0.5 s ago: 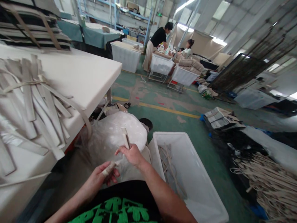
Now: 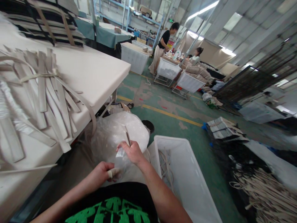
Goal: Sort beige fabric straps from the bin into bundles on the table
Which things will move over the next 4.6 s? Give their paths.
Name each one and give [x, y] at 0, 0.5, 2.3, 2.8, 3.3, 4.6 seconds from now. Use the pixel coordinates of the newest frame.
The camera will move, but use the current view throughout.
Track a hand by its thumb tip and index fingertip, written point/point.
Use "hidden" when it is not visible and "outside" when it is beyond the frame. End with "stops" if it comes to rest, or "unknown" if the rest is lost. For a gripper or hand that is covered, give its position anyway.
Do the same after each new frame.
beige fabric strap: [127, 138] [119, 159] [114, 152] [109, 133] [122, 148] [130, 160]
beige fabric strap: [129, 140] [121, 163] hidden hidden [134, 155] [138, 167]
clear plastic sleeve: [120, 157] [112, 148] [105, 139] [103, 126] [118, 140] [125, 142]
left hand: [122, 169]/[117, 179] [116, 149]/[115, 151] [110, 139]/[113, 142] [117, 137]/[120, 141] [125, 148]/[127, 158] [133, 149]/[133, 154]
right hand: [121, 142]/[118, 150] [111, 171]/[109, 182] unknown

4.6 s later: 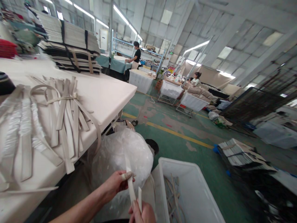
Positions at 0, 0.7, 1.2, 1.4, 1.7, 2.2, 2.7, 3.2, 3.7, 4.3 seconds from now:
beige fabric strap: [131, 188] [132, 180] [131, 189] [131, 192] [130, 198] [139, 180] [131, 188] [129, 174] [129, 181] [130, 187]
beige fabric strap: [140, 198] [142, 187] [138, 194] [138, 191] [144, 180] [147, 185] [153, 213] [139, 180] [152, 175] [151, 180]
clear plastic sleeve: [128, 164] [128, 159] [127, 163] [127, 163] [126, 167] [127, 173] [129, 182] [128, 187] [124, 187] [125, 194]
left hand: [135, 174]/[134, 180] [135, 171]/[136, 180] [134, 175]/[135, 182] [133, 175]/[133, 183] [132, 182]/[132, 189] [127, 171]/[134, 185] [124, 154]/[127, 153] [139, 182]/[141, 192] [130, 198]/[123, 202] [140, 189]/[137, 199]
right hand: [132, 195]/[127, 210] [136, 185]/[129, 197] [132, 190]/[125, 202] [134, 191]/[127, 205] [138, 176]/[133, 171] [136, 184]/[131, 188] [144, 218]/outside [133, 178]/[125, 186] [143, 173]/[143, 164] [144, 173]/[143, 185]

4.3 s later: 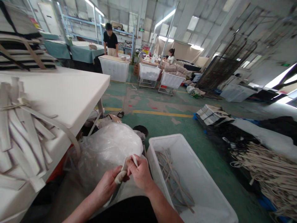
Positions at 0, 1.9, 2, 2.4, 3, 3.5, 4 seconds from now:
beige fabric strap: [122, 173] [174, 179] [171, 174] [173, 167] hidden hidden hidden
beige fabric strap: [135, 161] [179, 152] [181, 148] [209, 175] [177, 213] [151, 167] [132, 176]
clear plastic sleeve: [118, 181] [174, 179] [171, 174] [173, 167] hidden hidden hidden
left hand: [126, 173]/[126, 181] [109, 202]/[113, 197] [109, 196]/[112, 193] [106, 183]/[108, 176] [103, 167]/[100, 162] [100, 168]/[100, 167] unknown
right hand: [127, 158]/[129, 169] [174, 149]/[171, 150] [176, 146]/[173, 145] [203, 171]/[200, 170] [174, 168]/[171, 170] [144, 164]/[141, 167] [124, 176]/[120, 183]

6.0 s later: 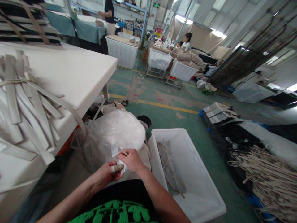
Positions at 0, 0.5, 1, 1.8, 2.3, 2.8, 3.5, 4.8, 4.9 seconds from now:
beige fabric strap: [123, 152] [138, 150] [124, 163] [123, 159] [123, 144] [126, 143] [125, 161] [121, 157] [123, 158]
clear plastic sleeve: [118, 157] [113, 153] [112, 150] [111, 148] [114, 130] [117, 121] [122, 148] [112, 139] [116, 140]
left hand: [125, 166]/[122, 168] [118, 155]/[117, 161] [118, 153]/[119, 157] [115, 153]/[116, 154] [127, 158]/[132, 166] [126, 144]/[129, 148] [122, 151]/[127, 150] [119, 144]/[120, 146] [122, 148]/[123, 151]
right hand: [118, 156]/[118, 161] [128, 151]/[126, 160] [114, 168]/[114, 179] [127, 163]/[128, 175] [132, 164]/[129, 172] [132, 158]/[128, 163] [127, 167]/[124, 175] [124, 162]/[122, 171] [125, 162]/[122, 171]

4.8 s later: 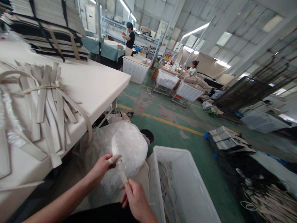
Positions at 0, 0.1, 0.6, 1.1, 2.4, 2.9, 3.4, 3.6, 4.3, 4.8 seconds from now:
beige fabric strap: [122, 172] [123, 174] [123, 173] [121, 170] [119, 182] [119, 174] [122, 176] [124, 176] [122, 178] [127, 172]
clear plastic sleeve: [116, 151] [119, 152] [116, 151] [119, 150] [116, 152] [115, 152] [118, 155] [119, 154] [120, 166] [123, 169]
left hand: [122, 158]/[122, 160] [124, 162]/[125, 166] [121, 159]/[123, 160] [122, 160]/[123, 166] [120, 163]/[120, 165] [121, 164]/[121, 167] [126, 174]/[125, 179] [128, 183]/[127, 187] [116, 160]/[125, 169] [104, 145]/[109, 142]
right hand: [125, 179]/[120, 189] [125, 178]/[119, 189] [125, 178]/[120, 188] [123, 178]/[118, 187] [123, 195]/[113, 200] [123, 187]/[118, 186] [128, 173]/[124, 176] [124, 173]/[119, 178] [126, 186]/[123, 194] [148, 192]/[147, 200]

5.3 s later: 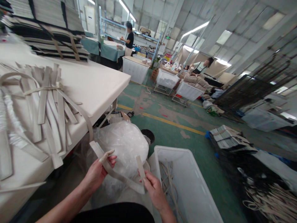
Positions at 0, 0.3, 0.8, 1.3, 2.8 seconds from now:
beige fabric strap: [124, 180] [124, 166] [126, 163] [123, 167] [116, 167]
clear plastic sleeve: [121, 178] [116, 182] [124, 178] [122, 182] [112, 178]
left hand: [109, 155]/[113, 152] [124, 168]/[124, 173] [127, 178]/[128, 184] [126, 177]/[125, 190] [111, 158]/[119, 162]
right hand: [143, 177]/[138, 182] [127, 172]/[122, 176] [127, 165]/[122, 169] [123, 169]/[119, 174] [119, 175]/[116, 182]

